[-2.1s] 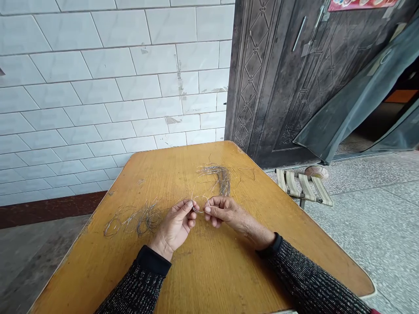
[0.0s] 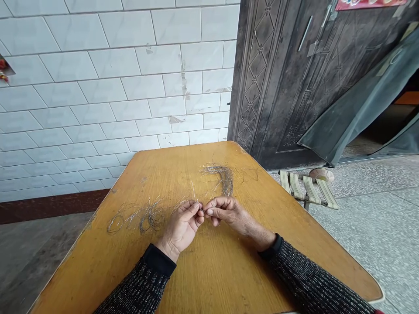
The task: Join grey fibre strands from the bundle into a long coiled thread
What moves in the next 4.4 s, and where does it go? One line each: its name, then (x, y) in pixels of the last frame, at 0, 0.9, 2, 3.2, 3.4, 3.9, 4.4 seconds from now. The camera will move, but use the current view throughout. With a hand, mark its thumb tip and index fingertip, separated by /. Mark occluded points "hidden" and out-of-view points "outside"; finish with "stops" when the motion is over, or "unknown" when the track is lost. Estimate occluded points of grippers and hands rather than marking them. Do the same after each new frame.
grey fibre strand: (202, 204) (203, 205) (179, 212) hidden hidden hidden hidden
grey fibre strand: hidden hidden hidden hidden (236, 177) (230, 180) (201, 191)
left hand: (201, 206)/(199, 207) (199, 204)/(200, 207) (177, 204)/(180, 205) (194, 208)/(197, 211) (194, 208)/(197, 212) (198, 205)/(200, 207) (190, 187)/(191, 190)
right hand: (207, 211)/(205, 212) (211, 201)/(212, 208) (204, 208)/(207, 213) (239, 179)/(233, 177) (236, 176)/(232, 179) (232, 170)/(227, 170) (209, 195)/(205, 184)

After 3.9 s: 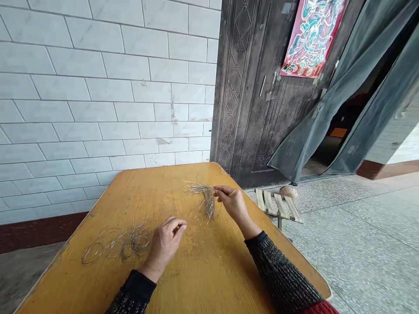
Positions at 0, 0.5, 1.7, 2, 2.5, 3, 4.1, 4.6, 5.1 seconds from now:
grey fibre strand: (215, 200) (189, 211) (189, 223) (188, 216) (189, 215) (191, 219) (192, 224) stops
left hand: (186, 225)/(187, 228) (180, 207)/(179, 210) (186, 218)/(186, 216) (185, 221)/(189, 216) (185, 226)/(190, 213) (185, 229)/(195, 218) (184, 236)/(193, 235) (191, 226)/(195, 220) (194, 232)/(192, 233)
right hand: (216, 191)/(212, 190) (197, 215)/(192, 204) (199, 211)/(195, 204) (197, 220)/(188, 213) (198, 225)/(189, 215) (201, 226)/(193, 221) (194, 220)/(192, 223) (199, 223)/(196, 225) (194, 222)/(193, 221)

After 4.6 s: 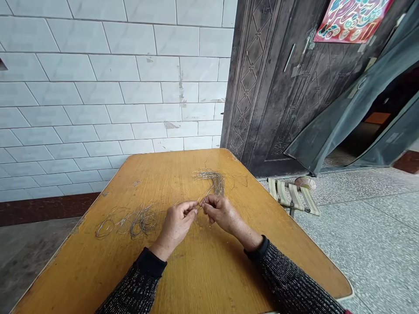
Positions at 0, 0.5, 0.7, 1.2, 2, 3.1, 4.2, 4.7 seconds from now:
left hand: (197, 210)/(201, 205) (199, 217)/(197, 217) (196, 214)/(194, 213) (194, 207)/(192, 209) (197, 212)/(194, 211) (192, 206)/(189, 205) (192, 207)/(189, 207) (200, 215)/(198, 218)
right hand: (205, 207)/(202, 209) (200, 207)/(199, 205) (201, 208)/(200, 208) (201, 203)/(203, 209) (202, 202)/(205, 208) (201, 206)/(200, 206) (201, 205)/(203, 210) (204, 208)/(197, 202)

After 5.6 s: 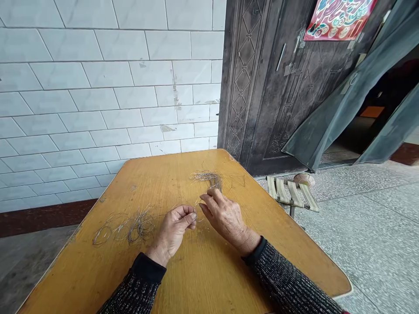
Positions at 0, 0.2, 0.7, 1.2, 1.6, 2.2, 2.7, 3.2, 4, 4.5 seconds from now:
right hand: (203, 203)/(203, 200) (204, 201)/(204, 199) (203, 208)/(198, 206) (199, 212)/(194, 209) (199, 209)/(196, 201) (200, 209)/(196, 203) (199, 212)/(195, 201) (199, 209)/(197, 202) (199, 210)/(199, 194) (201, 205)/(206, 196)

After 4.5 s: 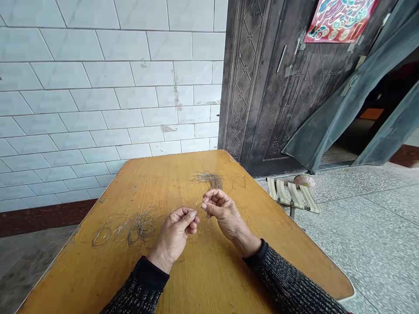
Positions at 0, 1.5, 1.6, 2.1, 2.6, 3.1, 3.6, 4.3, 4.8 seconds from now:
grey fibre strand: (199, 208) (196, 206) (195, 208) (193, 209) (192, 211) (192, 212) (191, 215) (190, 217) (193, 211)
left hand: (198, 214)/(196, 216) (193, 209)/(191, 211) (191, 208)/(189, 209) (190, 209)/(188, 211) (189, 209)/(187, 212) (191, 210)/(188, 213) (192, 211)/(188, 215) (192, 212)/(187, 216) (189, 208)/(188, 211)
right hand: (202, 206)/(207, 197) (201, 204)/(201, 200) (199, 207)/(199, 209) (194, 218)/(193, 217) (193, 219)/(192, 221) (190, 223)/(189, 223) (191, 227)/(190, 226) (190, 224)/(189, 231) (199, 207)/(200, 216)

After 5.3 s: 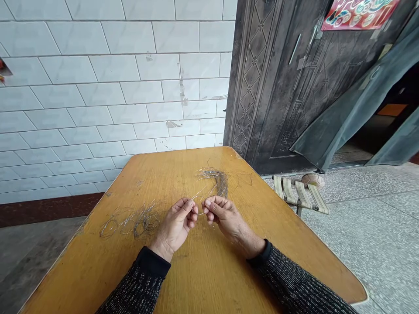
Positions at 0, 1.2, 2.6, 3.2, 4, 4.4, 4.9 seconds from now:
grey fibre strand: (200, 206) (201, 202) (176, 212) (176, 212) (176, 212) (176, 212) hidden
grey fibre strand: (244, 178) (244, 178) (244, 178) (244, 178) (238, 175) (237, 174) (216, 201)
left hand: (195, 203)/(192, 208) (172, 192)/(171, 192) (173, 193)/(174, 194) (203, 216)/(209, 219) (202, 215)/(206, 217) (202, 213)/(206, 217) (197, 204)/(201, 208)
right hand: (206, 201)/(206, 209) (206, 199)/(210, 207) (198, 204)/(196, 210) (245, 188)/(236, 183) (243, 175)/(237, 174) (241, 174)/(236, 172) (226, 185)/(221, 184)

